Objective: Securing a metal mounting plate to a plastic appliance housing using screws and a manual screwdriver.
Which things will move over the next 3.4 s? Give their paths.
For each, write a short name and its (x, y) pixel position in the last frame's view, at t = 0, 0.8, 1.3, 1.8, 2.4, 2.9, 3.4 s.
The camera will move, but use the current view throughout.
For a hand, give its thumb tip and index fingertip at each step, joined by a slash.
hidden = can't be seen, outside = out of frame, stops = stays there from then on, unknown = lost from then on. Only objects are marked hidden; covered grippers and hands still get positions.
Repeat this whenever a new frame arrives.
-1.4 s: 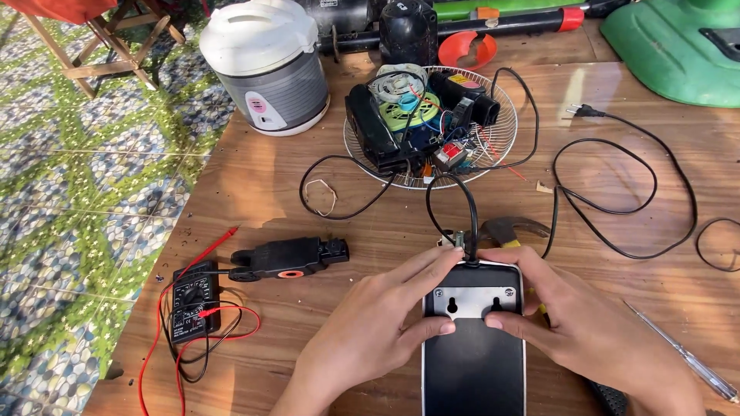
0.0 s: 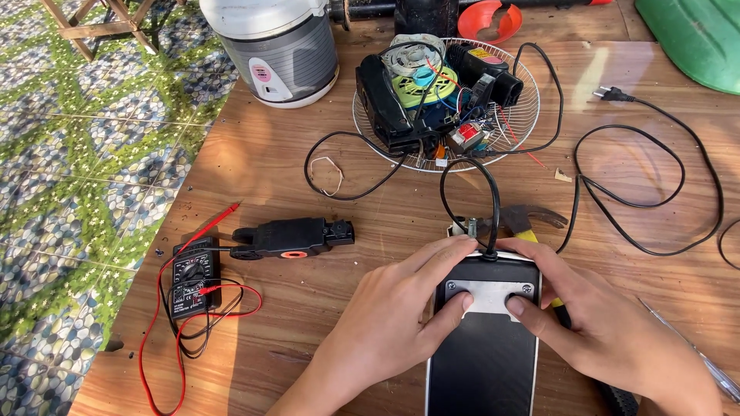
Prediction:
black and white appliance housing with metal mounting plate: (484, 339) (484, 339) (484, 339) (487, 375) (482, 373) (481, 361) (482, 354)
left hand: (467, 296)/(474, 242) (468, 297)/(459, 256) (468, 293)/(458, 245) (424, 270)/(451, 260) (447, 311)/(457, 249) (468, 293)/(460, 256) (468, 293)/(457, 255)
right hand: (512, 308)/(499, 243) (512, 303)/(493, 258) (518, 305)/(515, 242) (599, 289)/(597, 265) (540, 301)/(505, 247) (511, 291)/(496, 268) (507, 290)/(494, 266)

